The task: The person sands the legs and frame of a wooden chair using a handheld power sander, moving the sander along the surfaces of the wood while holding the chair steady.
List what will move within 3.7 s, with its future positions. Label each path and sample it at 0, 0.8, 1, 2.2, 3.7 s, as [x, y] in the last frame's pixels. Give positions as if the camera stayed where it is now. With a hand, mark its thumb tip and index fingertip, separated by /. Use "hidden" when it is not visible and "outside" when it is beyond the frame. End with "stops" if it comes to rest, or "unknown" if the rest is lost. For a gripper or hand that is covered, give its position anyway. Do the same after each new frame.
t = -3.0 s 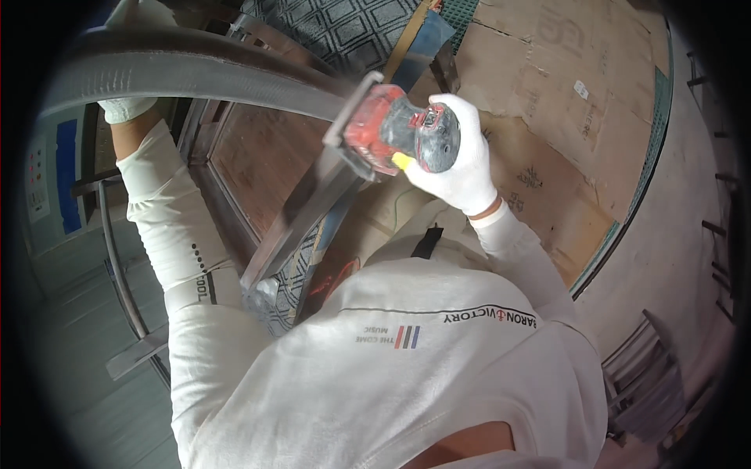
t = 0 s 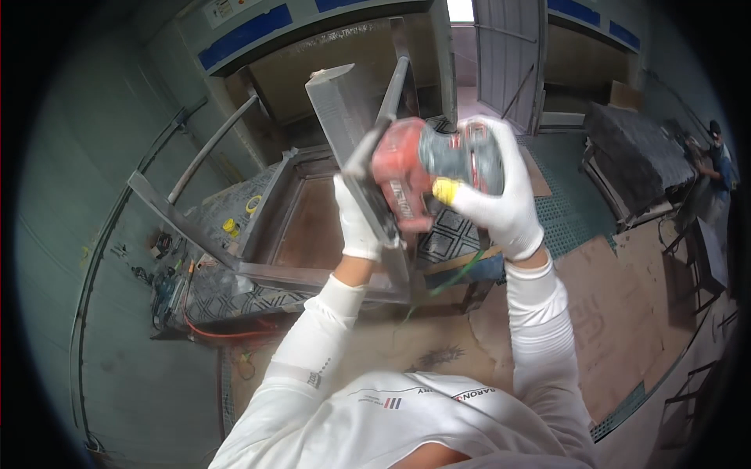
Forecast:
red and grey power sander: [420, 170] [419, 184] [420, 227] [408, 177] [446, 264]
dark wooden chair: [319, 193] [314, 199] [310, 204] [297, 217] [361, 183]
left hand: [361, 179]/[357, 156] [361, 189]/[352, 179] [372, 201]/[352, 177] [388, 222]/[369, 202] [284, 7]/[298, 4]
right hand: [434, 185]/[457, 124] [429, 201]/[448, 140] [433, 245]/[454, 191] [430, 223]/[449, 151] [460, 282]/[480, 237]

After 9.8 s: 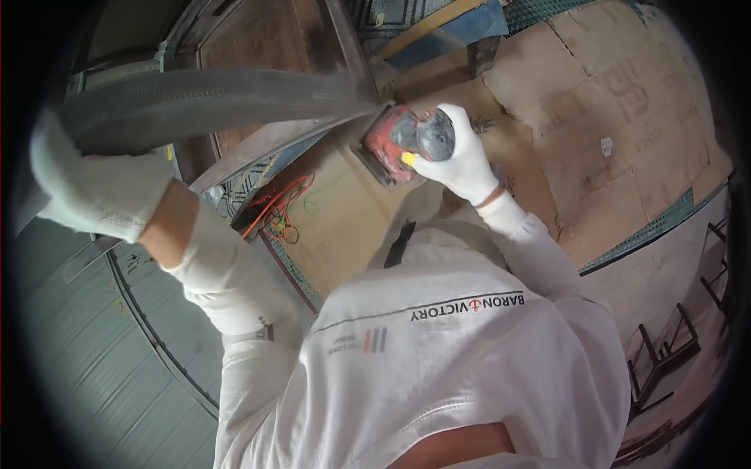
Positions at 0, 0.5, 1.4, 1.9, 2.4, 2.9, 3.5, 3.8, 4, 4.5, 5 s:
red and grey power sander: [401, 141] [426, 138] [385, 133] [376, 148] [369, 146] [366, 150] [360, 160] [358, 160] [372, 153] stops
dark wooden chair: [258, 76] [260, 82] [235, 120] [252, 113] [248, 118] [253, 115] [260, 109] [264, 106] [266, 104] [259, 108] [253, 117]
right hand: [408, 158]/[431, 112] [433, 131]/[449, 119] [390, 142]/[411, 108] [378, 151]/[402, 138] [372, 148]/[395, 133] [370, 156]/[394, 138] [358, 171]/[385, 157] [355, 171]/[388, 156] [370, 161]/[401, 147] [386, 172]/[396, 124] [389, 180]/[389, 125]

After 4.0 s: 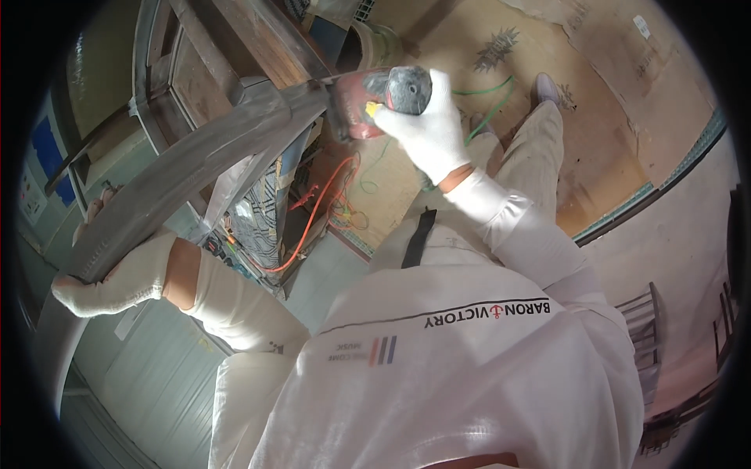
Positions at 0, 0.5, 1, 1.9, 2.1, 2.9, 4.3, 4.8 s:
red and grey power sander: [373, 102] [371, 103] [367, 100] [374, 97] [380, 116] [370, 129] [305, 184] [224, 255]
dark wooden chair: [199, 111] [203, 119] [211, 130] [214, 134] [212, 136] [208, 136] [156, 218] [135, 259]
left hand: [63, 290]/[88, 212] [79, 317]/[100, 229] [89, 344]/[103, 260] [97, 362]/[104, 281] [94, 356]/[102, 274] [90, 331]/[101, 243] [144, 404]/[139, 380] [131, 415]/[134, 391]
right hand: [374, 112]/[409, 81] [394, 116]/[380, 54] [401, 124]/[367, 57] [384, 98]/[393, 65] [395, 121]/[399, 84] [397, 155]/[395, 84] [291, 166]/[277, 136] [203, 253]/[204, 217]

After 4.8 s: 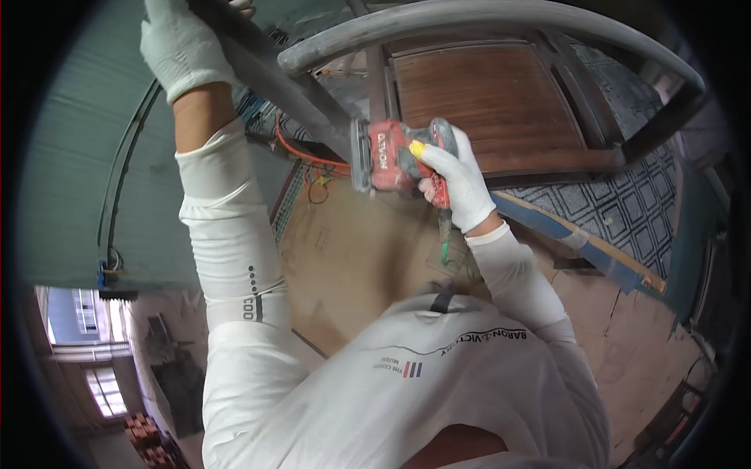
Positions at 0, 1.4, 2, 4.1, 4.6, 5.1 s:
red and grey power sander: [402, 156] [377, 113] [366, 134] [412, 156] [450, 194] [396, 156]
dark wooden chair: [469, 94] [491, 48] [483, 43] hidden hidden [429, 76]
right hand: [423, 146]/[434, 131] [395, 94]/[404, 105] [392, 127]/[407, 113] [430, 135]/[420, 142] [468, 183]/[458, 185] [416, 154]/[418, 127]

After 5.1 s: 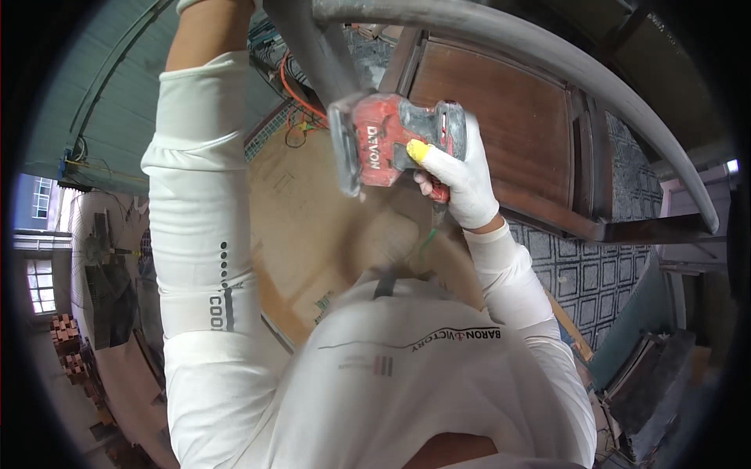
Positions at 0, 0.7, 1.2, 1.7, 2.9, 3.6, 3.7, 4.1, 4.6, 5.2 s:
red and grey power sander: [393, 141] outside outside outside outside [581, 35] [570, 88] [526, 225] [507, 193] [431, 154]
dark wooden chair: [487, 106] [496, 100] [509, 95] [499, 111] [499, 111] [499, 96] [509, 103] [509, 103] [474, 113] [421, 102]
right hand: [414, 149]/[428, 121] outside outside outside outside [664, 116]/[620, 46] [648, 174]/[621, 103] [561, 250]/[554, 207] [506, 195]/[543, 174] [425, 160]/[467, 133]

